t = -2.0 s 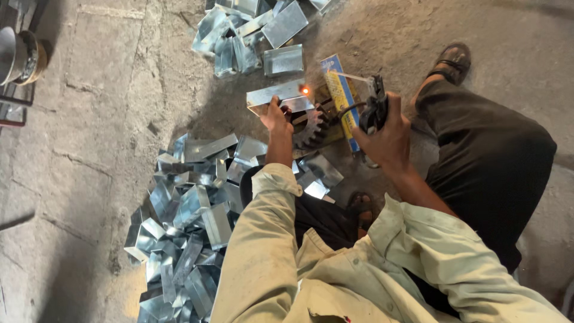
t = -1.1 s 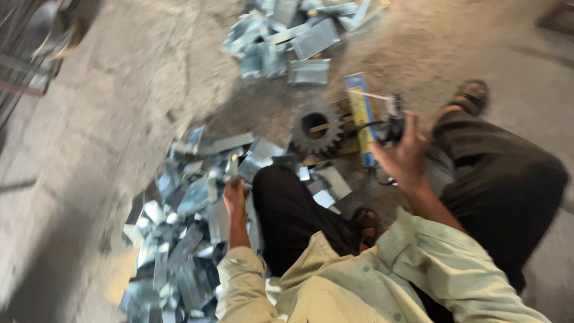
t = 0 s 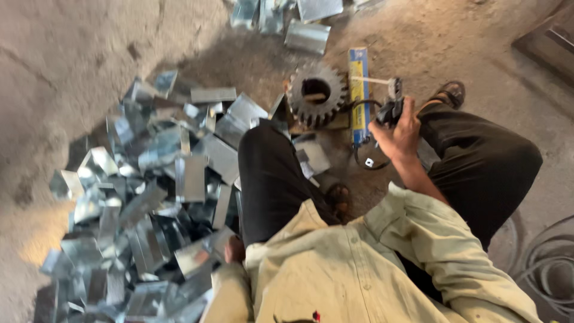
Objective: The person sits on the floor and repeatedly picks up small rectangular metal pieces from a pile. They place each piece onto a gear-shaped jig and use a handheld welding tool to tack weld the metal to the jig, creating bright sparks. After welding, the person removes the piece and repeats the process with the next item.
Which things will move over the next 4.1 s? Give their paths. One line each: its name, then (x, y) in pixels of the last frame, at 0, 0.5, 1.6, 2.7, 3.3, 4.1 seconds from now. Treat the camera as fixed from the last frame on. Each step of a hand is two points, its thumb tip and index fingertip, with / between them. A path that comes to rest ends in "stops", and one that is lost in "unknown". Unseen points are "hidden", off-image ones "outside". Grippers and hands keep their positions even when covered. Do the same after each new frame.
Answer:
shiny rectangular sheet-metal box: hidden (192, 141) (323, 83) stops
left hand: (242, 231)/(238, 232) (192, 165)/(192, 160) (318, 117)/(316, 99) (323, 190)/(328, 173) (326, 189)/(329, 174) (326, 188)/(332, 171)
right hand: (372, 117)/(396, 104) (368, 123)/(398, 99) (371, 123)/(405, 100) (373, 124)/(408, 99) (375, 125)/(408, 101) (378, 124)/(403, 103)

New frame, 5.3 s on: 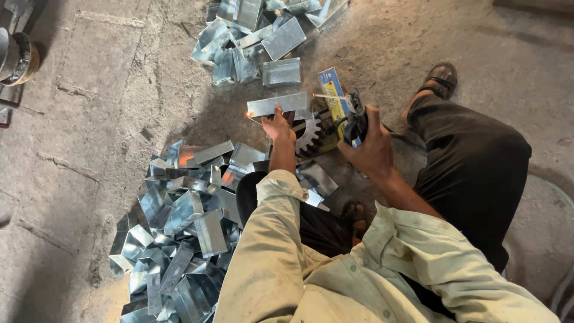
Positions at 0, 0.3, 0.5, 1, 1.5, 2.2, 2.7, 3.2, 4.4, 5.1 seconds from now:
black welding electrode holder with rod: (355, 119) (350, 125) (348, 127) (354, 125) (350, 129) (350, 130) (364, 120) (364, 119) (351, 128) (352, 126)
shiny rectangular sheet-metal box: (278, 106) (280, 105) (279, 111) (279, 111) (279, 111) (279, 111) (279, 111) (279, 112) (283, 118) (285, 114)
left hand: (277, 107)/(271, 106) (280, 114)/(279, 116) (313, 157)/(308, 152) (339, 192)/(337, 185) (339, 193)/(337, 188) (337, 194)/(337, 183) (295, 140)/(294, 138) (280, 105)/(285, 109) (292, 111)/(287, 104) (342, 201)/(339, 189)
right hand: (341, 139)/(364, 107) (337, 143)/(359, 110) (336, 145)/(358, 111) (339, 145)/(361, 112) (337, 146)/(358, 115) (340, 146)/(356, 117) (343, 139)/(362, 110) (347, 138)/(370, 110) (339, 146)/(362, 115) (339, 146)/(361, 114)

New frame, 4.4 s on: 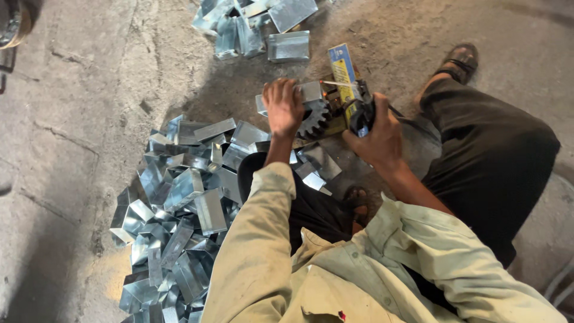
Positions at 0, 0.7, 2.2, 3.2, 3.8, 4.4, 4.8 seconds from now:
black welding electrode holder with rod: (361, 109) (362, 107) hidden (373, 96) (359, 105) stops
left hand: (297, 88)/(293, 81) (346, 185)/(344, 172) (342, 182)/(340, 172) (304, 102)/(288, 79) (281, 89)/(279, 90) (308, 141)/(306, 139) (320, 151)/(321, 149)
right hand: (347, 128)/(374, 95) (347, 128)/(373, 94) (349, 125)/(367, 100) (355, 115)/(382, 84) (346, 123)/(371, 90) (342, 131)/(367, 99) (344, 130)/(369, 95)

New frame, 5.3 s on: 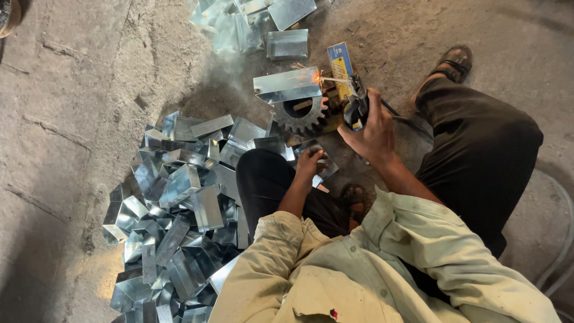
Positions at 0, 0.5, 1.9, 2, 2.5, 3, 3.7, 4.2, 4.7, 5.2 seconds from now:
black welding electrode holder with rod: (356, 104) (356, 104) (372, 89) (376, 95) (365, 98) (369, 82) (365, 82) (363, 87) (364, 90) (385, 90)
shiny rectangular sheet-metal box: (287, 85) (287, 85) (283, 79) (272, 75) hidden hidden hidden hidden hidden hidden
left hand: (321, 151)/(322, 151) (321, 150)/(322, 148) (283, 75)/(281, 77) (268, 38)/(266, 37) (224, 111)/(215, 98) (231, 247)/(229, 243) outside outside (228, 261)/(221, 254) (242, 256)/(239, 256)
right hand: (340, 122)/(364, 91) (340, 125)/(363, 90) (355, 109)/(382, 81) (356, 108)/(384, 78) (350, 115)/(374, 82) (358, 102)/(374, 87) (350, 94)/(370, 75) (352, 104)/(370, 76) (355, 106)/(375, 72) (369, 111)/(396, 79)

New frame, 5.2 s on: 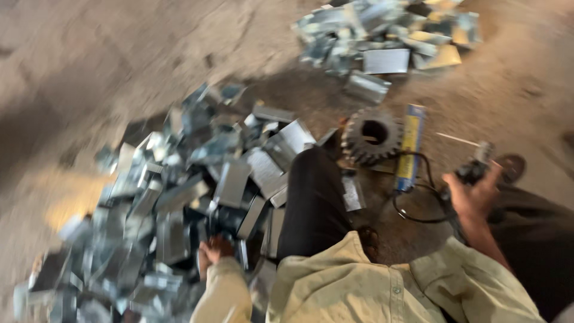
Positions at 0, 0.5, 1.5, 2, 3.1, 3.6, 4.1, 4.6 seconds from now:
black welding electrode holder with rod: (473, 168) (468, 176) (472, 177) (463, 174) (458, 175) (457, 175) (468, 172) (476, 170)
shiny rectangular sheet-metal box: hidden hidden (413, 136) (417, 126) (414, 127) (411, 127) (418, 125) (424, 126)
left hand: (229, 238)/(223, 237) (218, 237)/(217, 234) (389, 131)/(398, 125) (375, 152)/(391, 130) (376, 158)/(390, 133) (373, 158)/(386, 135) (388, 174)/(382, 161) (386, 156)/(397, 132)
right hand: (448, 176)/(485, 165) (445, 179)/(478, 173) (448, 181)/(486, 174) (442, 179)/(481, 165) (435, 182)/(473, 166) (437, 180)/(476, 163) (453, 175)/(481, 165) (453, 175)/(492, 164)

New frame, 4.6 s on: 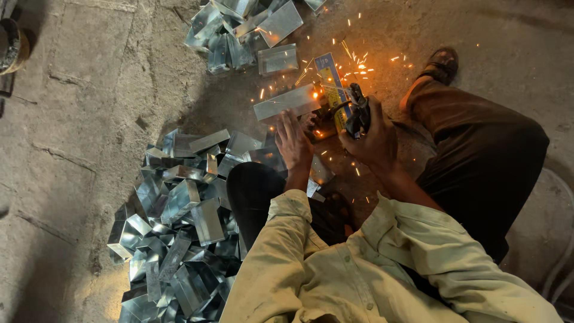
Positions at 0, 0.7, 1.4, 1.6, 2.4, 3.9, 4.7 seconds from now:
black welding electrode holder with rod: (358, 112) (357, 114) (356, 114) (355, 114) (357, 120) (341, 114) (333, 116)
shiny rectangular sheet-metal box: (286, 104) (289, 104) (298, 113) (300, 113) (276, 110) (272, 106) (272, 106)
left hand: (300, 133)/(289, 109) (282, 111)/(277, 98) (281, 123)/(274, 112) (288, 136)/(294, 126) (278, 113)/(276, 98) (312, 168)/(312, 162) (314, 178)/(311, 171)
right hand: (343, 130)/(367, 97) (343, 131)/(367, 96) (343, 131)/(367, 97) (344, 131)/(367, 97) (339, 133)/(367, 100) (326, 130)/(346, 96) (320, 133)/(340, 98)

